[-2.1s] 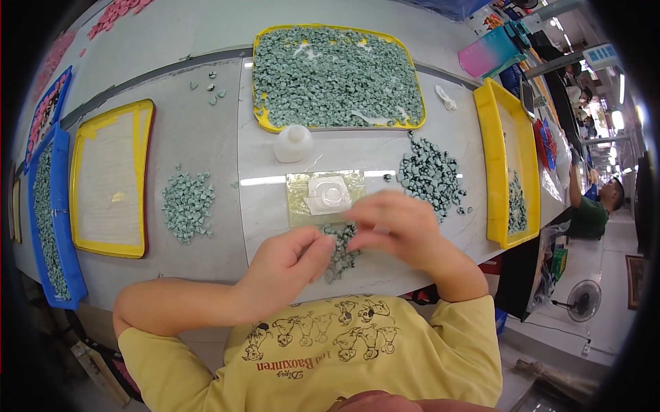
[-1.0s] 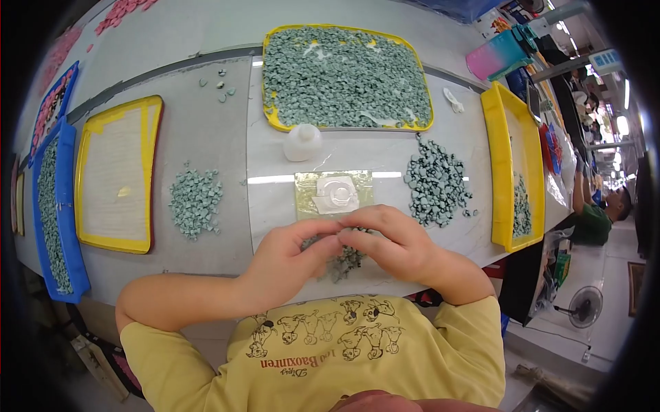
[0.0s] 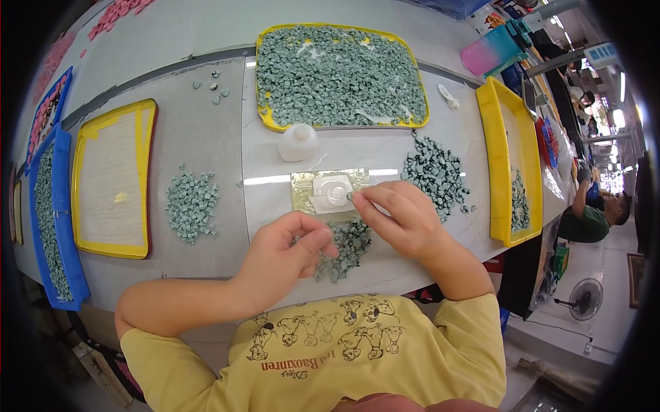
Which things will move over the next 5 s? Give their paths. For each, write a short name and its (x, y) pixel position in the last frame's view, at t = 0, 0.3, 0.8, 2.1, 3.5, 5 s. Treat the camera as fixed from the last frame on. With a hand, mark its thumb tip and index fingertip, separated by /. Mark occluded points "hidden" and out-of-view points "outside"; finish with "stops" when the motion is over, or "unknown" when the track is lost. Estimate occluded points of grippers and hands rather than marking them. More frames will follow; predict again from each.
small green and black piece: (351, 196) (343, 198) (343, 202) (340, 244) hidden hidden
left hand: (323, 234)/(327, 234) (318, 231)/(321, 233) (318, 232)/(321, 228) (322, 229)/(317, 260) (333, 250)/(326, 269) (340, 258)/(349, 239)
right hand: (371, 210)/(363, 197) (361, 211)/(357, 201) (361, 213)/(358, 203) (349, 253)/(350, 245) (393, 201)/(393, 190) (365, 259)/(358, 242)

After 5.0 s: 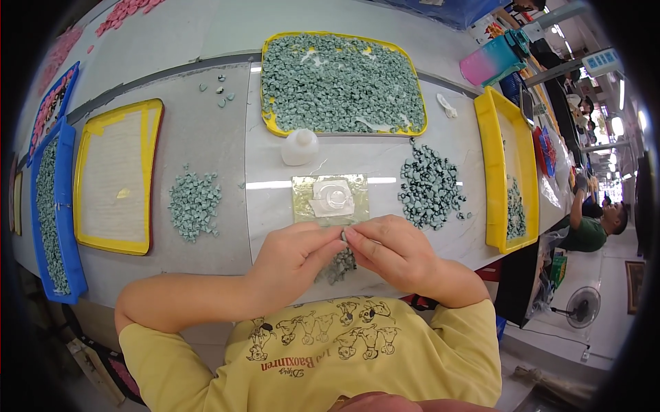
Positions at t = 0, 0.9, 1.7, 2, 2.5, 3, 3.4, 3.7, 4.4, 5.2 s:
small green and black piece: (343, 236) (336, 203) (349, 200) (355, 197) (338, 238) (324, 252) (317, 254) (307, 260) hidden hidden
left hand: (337, 248)/(345, 231) (313, 234)/(322, 240) (321, 242)/(333, 240) (323, 233)/(334, 234) (318, 224)/(316, 253) (311, 230)/(296, 267) (313, 238)/(297, 273) (304, 237)/(299, 273) (314, 250)/(307, 275) (300, 252)/(315, 246)
right hand: (360, 250)/(354, 232) (356, 221)/(347, 204) (356, 207)/(356, 202) (363, 204)/(363, 200) (347, 250)/(343, 244) (338, 263)/(332, 258) (332, 265)/(326, 263) (321, 267)/(315, 263) (355, 229)/(354, 221) (356, 235)/(342, 226)

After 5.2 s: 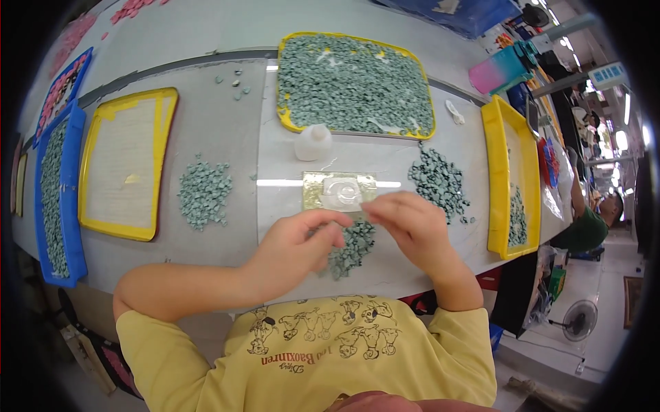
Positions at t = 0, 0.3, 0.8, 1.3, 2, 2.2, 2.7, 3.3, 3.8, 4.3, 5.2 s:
small green and black piece: hidden (328, 225) (345, 227) (363, 190) (355, 198) (358, 202) (354, 219) (356, 223) (363, 224) (379, 210) hidden
left hand: (331, 226)/(344, 223) (328, 243)/(342, 238) (338, 236)/(351, 226) (344, 226)/(348, 222) (322, 200)/(319, 224) (334, 198)/(332, 225) (344, 205)/(342, 232) (344, 212)/(342, 233) (356, 211)/(350, 229) (372, 212)/(371, 226) (376, 229)/(377, 231)
right hand: (382, 215)/(371, 204) (351, 245)/(333, 231) (363, 240)/(357, 226) (380, 212)/(373, 194) (366, 205)/(363, 195) (363, 213)/(365, 204) (362, 231)/(361, 222) (359, 235)/(364, 229) (368, 234)/(371, 230) (386, 219)/(389, 206) (442, 178)/(436, 167)

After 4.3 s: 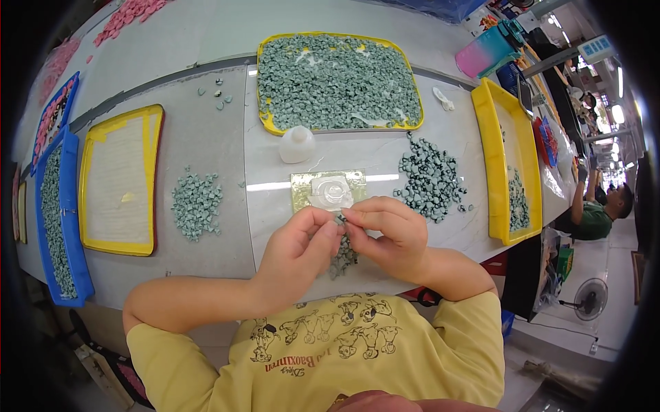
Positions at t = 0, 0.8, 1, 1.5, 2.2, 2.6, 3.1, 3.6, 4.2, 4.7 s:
small green and black piece: hidden hidden hidden (356, 218) (345, 192) (333, 193) (339, 193) (333, 204) (328, 226) (324, 228)
left hand: (329, 221)/(332, 235) (339, 236)/(342, 239) (330, 222)/(336, 221) (332, 213)/(347, 223) (329, 231)/(335, 227) (321, 232)/(320, 235) (315, 223)/(317, 218) (303, 215)/(308, 222) (314, 220)/(317, 245) (314, 223)/(313, 240)
right hand: (351, 226)/(348, 213) (417, 174)/(409, 162) (415, 175)/(407, 161) (367, 210)/(373, 197) (366, 214)/(355, 193) (356, 214)/(344, 194) (356, 210)/(348, 193) (345, 217)/(339, 205) (337, 239)/(337, 230) (332, 241)/(329, 232)

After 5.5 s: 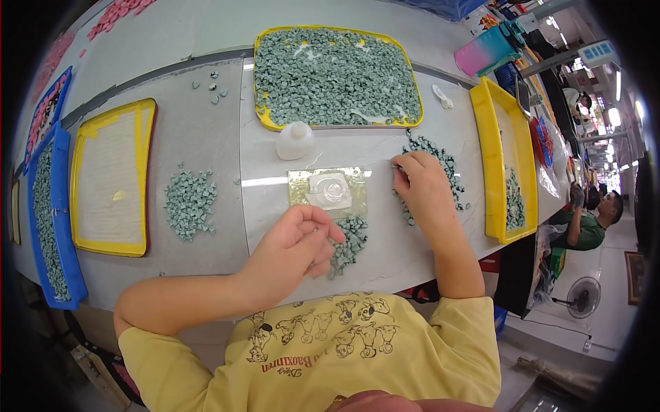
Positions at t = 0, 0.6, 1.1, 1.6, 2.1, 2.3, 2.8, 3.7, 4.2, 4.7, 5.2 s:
small green and black piece: (395, 166) (377, 190) (357, 218) (343, 194) (344, 200) (341, 214) (332, 224) hidden hidden hidden hidden
small green and black piece: hidden hidden hidden hidden hidden hidden hidden (396, 190) (369, 191) (366, 185) (349, 190)
left hand: (324, 230)/(329, 224) (352, 215)/(365, 226) (344, 233)/(355, 226) (330, 233)/(338, 231) (316, 217)/(319, 230) (318, 215)/(320, 233) (320, 218)/(321, 235) (332, 232)/(328, 240) (333, 236)/(331, 232) (328, 221)/(336, 226) (324, 219)/(336, 216)
right hand: (402, 173)/(397, 162) (374, 223)/(366, 209) (374, 228)/(368, 216) (364, 214)/(353, 196) (352, 210)/(351, 200) (348, 222)/(348, 213) (343, 235)/(339, 228) (401, 195)/(395, 184) (377, 194)/(378, 186) (377, 198)/(373, 186) (369, 213)/(358, 191)

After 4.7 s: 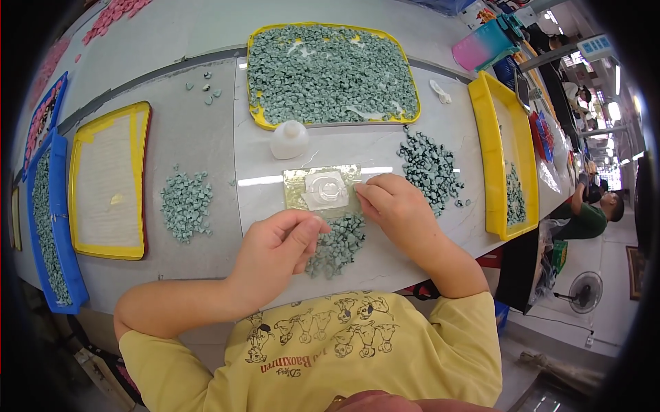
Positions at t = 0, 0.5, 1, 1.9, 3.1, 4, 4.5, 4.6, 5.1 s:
foil-wrapped glue pad with white dish: (323, 193) (323, 193) (323, 193) (323, 193) (323, 193) (323, 193) (341, 199) (346, 203) (431, 211)
small green and black piece: (356, 186) (336, 193) (336, 199) (327, 210) hidden hidden hidden hidden hidden
left hand: (313, 226)/(323, 230) (310, 225)/(322, 220) (303, 220)/(305, 223) (293, 221)/(295, 234) (295, 238)/(295, 262) (301, 220)/(313, 238) (347, 243)/(334, 232) (357, 254)/(342, 241) (382, 209)/(381, 204)
right hand: (367, 199)/(363, 188) (358, 216)/(345, 194) (345, 210)/(344, 194) (337, 220)/(336, 211) (343, 220)/(329, 213) (399, 164)/(398, 156) (426, 233)/(413, 198) (433, 236)/(423, 202) (511, 202)/(505, 189)

